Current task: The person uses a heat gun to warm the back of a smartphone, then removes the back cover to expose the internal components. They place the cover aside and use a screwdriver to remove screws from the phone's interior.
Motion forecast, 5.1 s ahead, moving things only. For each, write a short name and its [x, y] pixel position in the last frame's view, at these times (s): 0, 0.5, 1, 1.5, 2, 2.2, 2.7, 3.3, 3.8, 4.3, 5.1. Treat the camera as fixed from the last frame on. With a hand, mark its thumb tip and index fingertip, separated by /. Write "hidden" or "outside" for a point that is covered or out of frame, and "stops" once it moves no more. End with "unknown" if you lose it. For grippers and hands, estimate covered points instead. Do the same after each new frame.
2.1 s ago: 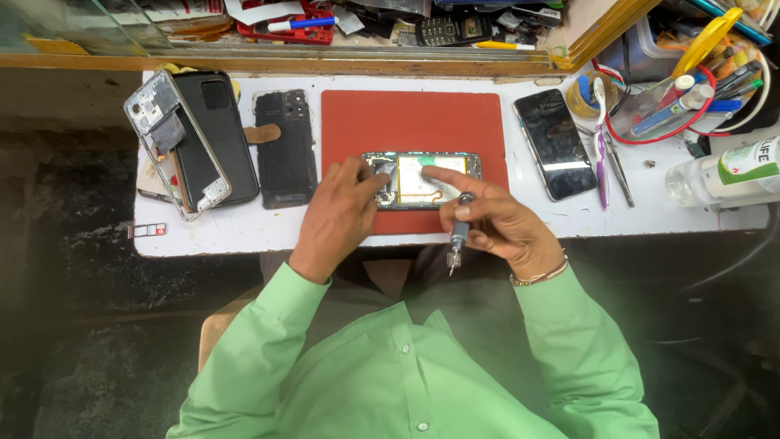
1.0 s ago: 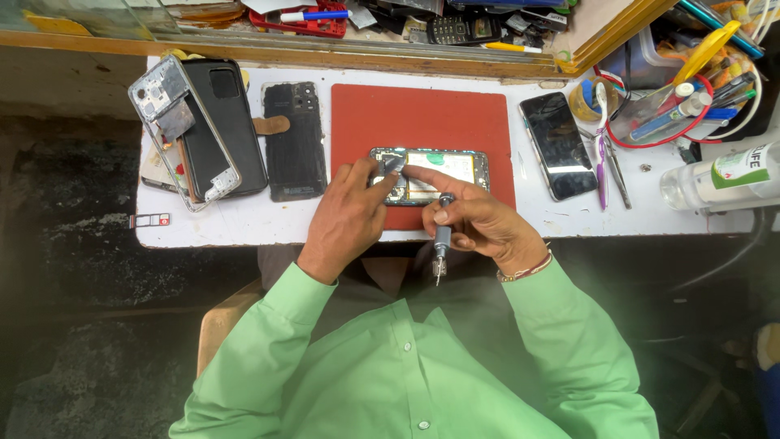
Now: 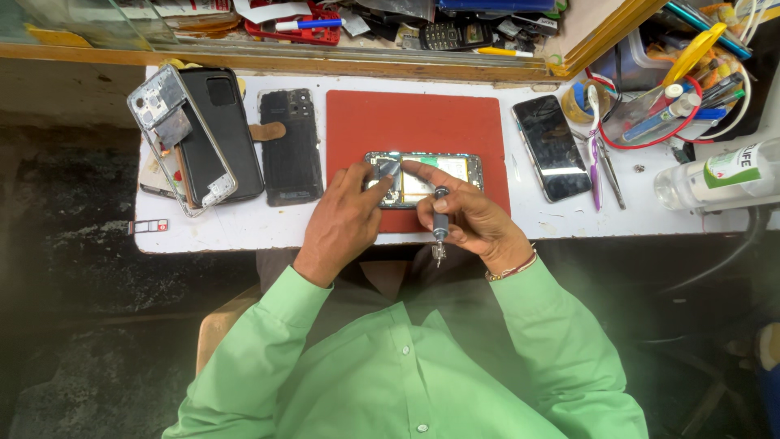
grey precision screwdriver: [440, 224] [452, 137] [437, 144] [435, 148] [417, 138] [418, 137] [414, 133] [416, 124] [410, 133] [404, 136] [390, 130]
left hand: [372, 206]/[389, 177] [406, 218]/[424, 188] [389, 177]/[382, 164] [396, 166]/[399, 157] [376, 203]/[371, 181] [377, 204]/[372, 183] [437, 240]/[401, 176] [443, 228]/[394, 156] [383, 214]/[363, 174] [382, 212]/[363, 172] [384, 209]/[351, 163]
right hand: [440, 202]/[406, 167] [455, 126]/[477, 74] [441, 131]/[460, 84] [436, 140]/[451, 97] [416, 135]/[419, 101] [415, 134]/[418, 99] [411, 131]/[411, 96] [413, 123]/[414, 81] [403, 135]/[402, 97] [402, 140]/[395, 109] [381, 133]/[376, 118]

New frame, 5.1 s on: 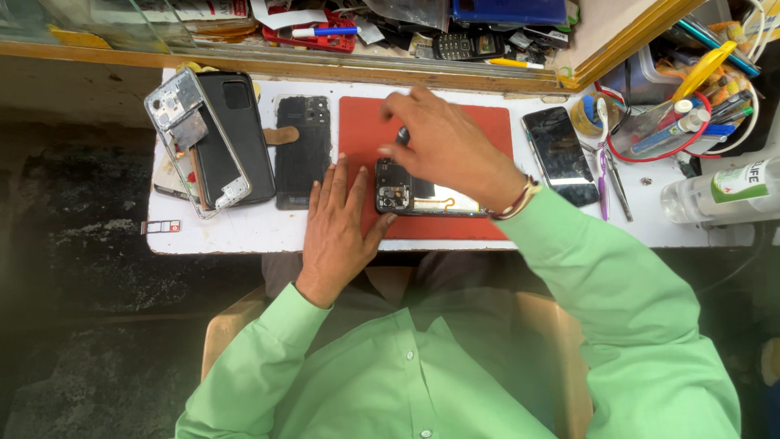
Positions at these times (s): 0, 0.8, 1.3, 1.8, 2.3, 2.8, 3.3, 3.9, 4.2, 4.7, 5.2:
grey precision screwdriver: [402, 138] [402, 139] [416, 155] [460, 157] [454, 162] [436, 188] [430, 191] [406, 197] [406, 192] [404, 190] [411, 202]
left hand: [392, 216]/[361, 169] [391, 217]/[369, 175] [379, 205]/[370, 170] [401, 161]/[401, 158] [407, 166]/[408, 161] [369, 205]/[371, 191] [375, 217]/[375, 201] [373, 218]/[376, 202] [373, 217]/[376, 201] [372, 217]/[374, 199] [372, 218]/[373, 194]
right hand: [393, 140]/[389, 125] [393, 148]/[395, 125] [419, 160]/[415, 147] [459, 167]/[468, 149] [454, 170]/[465, 151] [435, 194]/[439, 177] [426, 195]/[429, 175] [390, 202]/[391, 178] [391, 204]/[396, 170] [389, 201]/[391, 164] [421, 212]/[407, 202]

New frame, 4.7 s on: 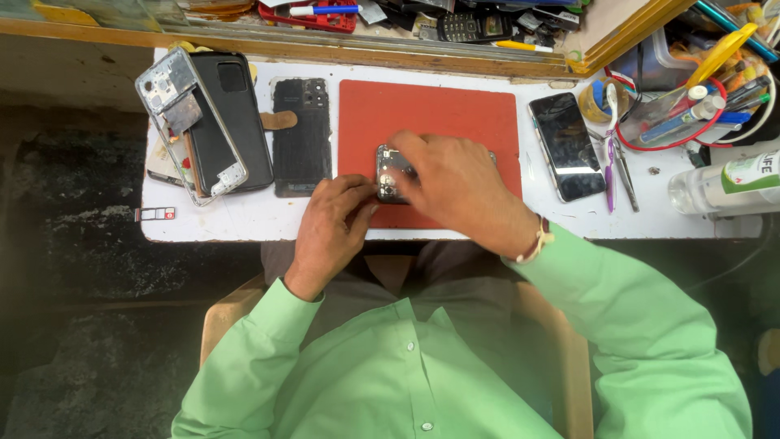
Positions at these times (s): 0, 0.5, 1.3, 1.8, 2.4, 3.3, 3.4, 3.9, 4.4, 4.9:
grey precision screwdriver: [406, 178] [413, 191] [456, 161] [430, 179] [407, 181] hidden hidden hidden [401, 190] [470, 155]
left hand: [373, 206]/[375, 187] [373, 207]/[374, 183] [399, 170]/[404, 162] [359, 186]/[368, 177] [359, 191]/[367, 181] [357, 196]/[365, 183] [357, 196]/[365, 183] [359, 196]/[368, 181] [362, 195]/[369, 180] [397, 154]/[385, 120]
right hand: [391, 189]/[393, 151] [423, 201]/[409, 191] [454, 173]/[460, 151] [425, 191]/[430, 167] [400, 193]/[401, 173] [380, 198]/[370, 182] [376, 195]/[382, 167] [381, 196]/[381, 161] [410, 199]/[396, 187] [470, 167]/[477, 144]

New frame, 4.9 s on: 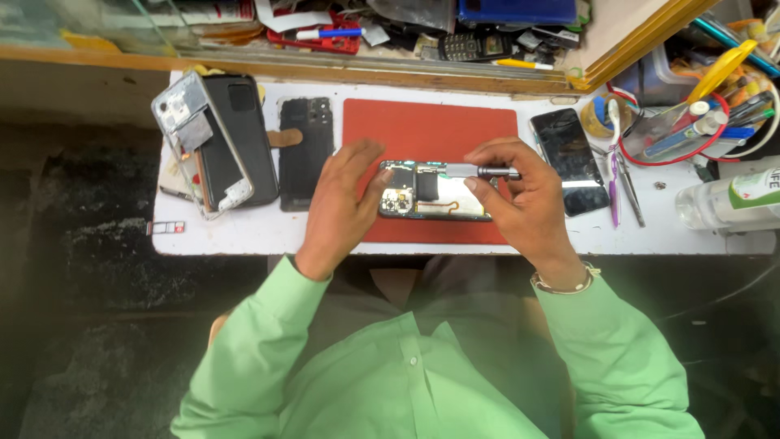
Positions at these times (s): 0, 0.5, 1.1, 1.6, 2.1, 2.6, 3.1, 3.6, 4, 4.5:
grey precision screwdriver: [470, 171] [473, 171] [437, 178] [432, 184] [401, 190] [385, 183] [385, 186] [400, 247] hidden hidden
left hand: [398, 169]/[387, 137] [406, 167]/[410, 173] [375, 206]/[373, 199] [384, 218]/[379, 205] [383, 215]/[378, 204] [383, 217]/[379, 204] [383, 218]/[377, 204] [382, 215]/[376, 198] [391, 313]/[393, 301] [384, 301]/[386, 292]
right hand: [470, 182]/[477, 160] [472, 182]/[485, 160] [434, 185]/[438, 160] [428, 191]/[429, 167] [401, 201]/[394, 180] [383, 183]/[384, 170] [381, 189]/[381, 167] [418, 196]/[406, 190] [396, 305]/[398, 289] [392, 301]/[395, 291]

